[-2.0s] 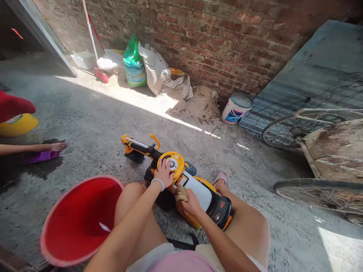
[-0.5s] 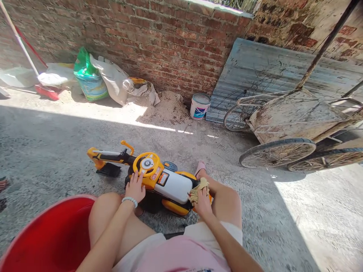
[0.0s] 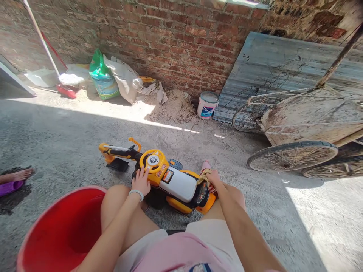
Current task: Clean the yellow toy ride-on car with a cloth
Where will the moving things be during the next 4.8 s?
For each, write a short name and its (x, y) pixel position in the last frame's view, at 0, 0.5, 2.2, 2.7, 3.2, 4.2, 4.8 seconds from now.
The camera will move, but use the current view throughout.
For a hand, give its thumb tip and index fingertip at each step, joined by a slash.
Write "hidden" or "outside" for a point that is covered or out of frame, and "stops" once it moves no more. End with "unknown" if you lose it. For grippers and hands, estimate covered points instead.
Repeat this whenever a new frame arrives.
yellowish cleaning cloth: (204, 178) (197, 196) (203, 182) (206, 184) (164, 161) (167, 159) (158, 153)
left hand: (146, 182)/(148, 170) (147, 183)/(148, 169) (149, 188)/(149, 171) (149, 189)/(150, 171) (149, 189)/(150, 171) (152, 185)/(151, 171) (157, 189)/(158, 170)
right hand: (207, 175)/(206, 174) (200, 207)/(196, 200) (205, 182)/(203, 181) (195, 191)/(194, 193) (165, 167)/(161, 159) (167, 155)/(165, 155) (141, 156)/(141, 154)

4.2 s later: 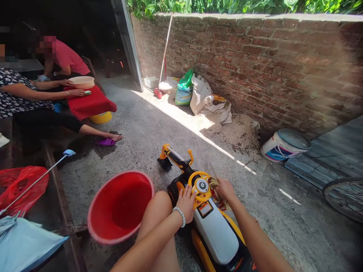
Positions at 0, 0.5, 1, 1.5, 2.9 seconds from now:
yellowish cleaning cloth: (216, 190) (208, 176) (200, 164) (209, 170) (203, 172)
left hand: (192, 210)/(195, 191) (195, 219)/(203, 197) stops
right hand: (219, 186)/(216, 183) (192, 169)/(191, 167) (200, 164)/(200, 161) (195, 168)/(194, 166) (203, 171)/(203, 170)

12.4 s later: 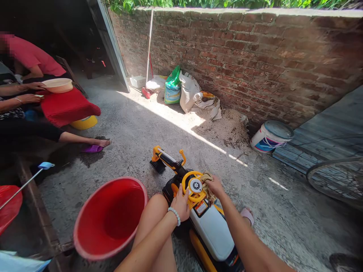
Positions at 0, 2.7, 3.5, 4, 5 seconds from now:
yellowish cleaning cloth: (207, 185) (194, 204) (205, 191) (208, 191) (201, 180)
left hand: (187, 209)/(188, 190) (187, 189)/(187, 189) (186, 185)/(187, 186) (188, 188)/(187, 187) (188, 188)/(187, 187)
right hand: (204, 180)/(205, 179) (197, 194)/(199, 194) (204, 185)/(205, 182) (206, 185)/(207, 183) (196, 178)/(199, 175)

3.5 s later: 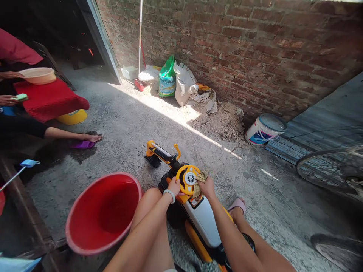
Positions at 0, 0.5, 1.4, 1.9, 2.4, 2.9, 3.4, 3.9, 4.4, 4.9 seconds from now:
yellowish cleaning cloth: (200, 184) (202, 184) (196, 173) (199, 176) (186, 178) (187, 169) (190, 180) (194, 179) (193, 165) (202, 177)
right hand: (198, 179)/(199, 176) (200, 178)/(201, 177) (191, 171)/(193, 169) (199, 183)/(198, 172) (184, 183)/(186, 175) (186, 172)/(188, 167) (191, 188)/(190, 179) (196, 179)/(193, 175) (190, 168)/(195, 162) (200, 177)/(203, 176)

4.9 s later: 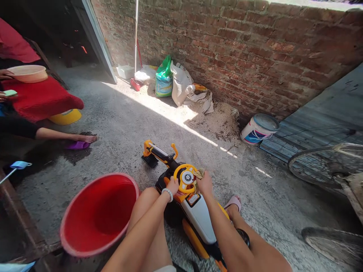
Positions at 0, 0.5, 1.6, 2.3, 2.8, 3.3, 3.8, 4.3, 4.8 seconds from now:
yellowish cleaning cloth: (199, 176) (193, 204) (188, 195) (180, 174) (190, 190) (224, 238) (236, 242) (242, 232) (244, 240)
left hand: (177, 179)/(178, 180) (179, 179)/(179, 180) (179, 178)/(178, 180) (178, 180)/(178, 180) (177, 179)/(178, 180) (179, 185)/(176, 182) (174, 198)/(180, 183) (177, 197)/(181, 183) (180, 197)/(184, 183)
right hand: (197, 176)/(200, 175) (198, 188)/(198, 184) (187, 205)/(184, 196) (179, 172)/(180, 165) (194, 189)/(197, 181) (232, 240)/(228, 220) (238, 252)/(234, 238) (243, 228)/(240, 224) (225, 237)/(223, 235)

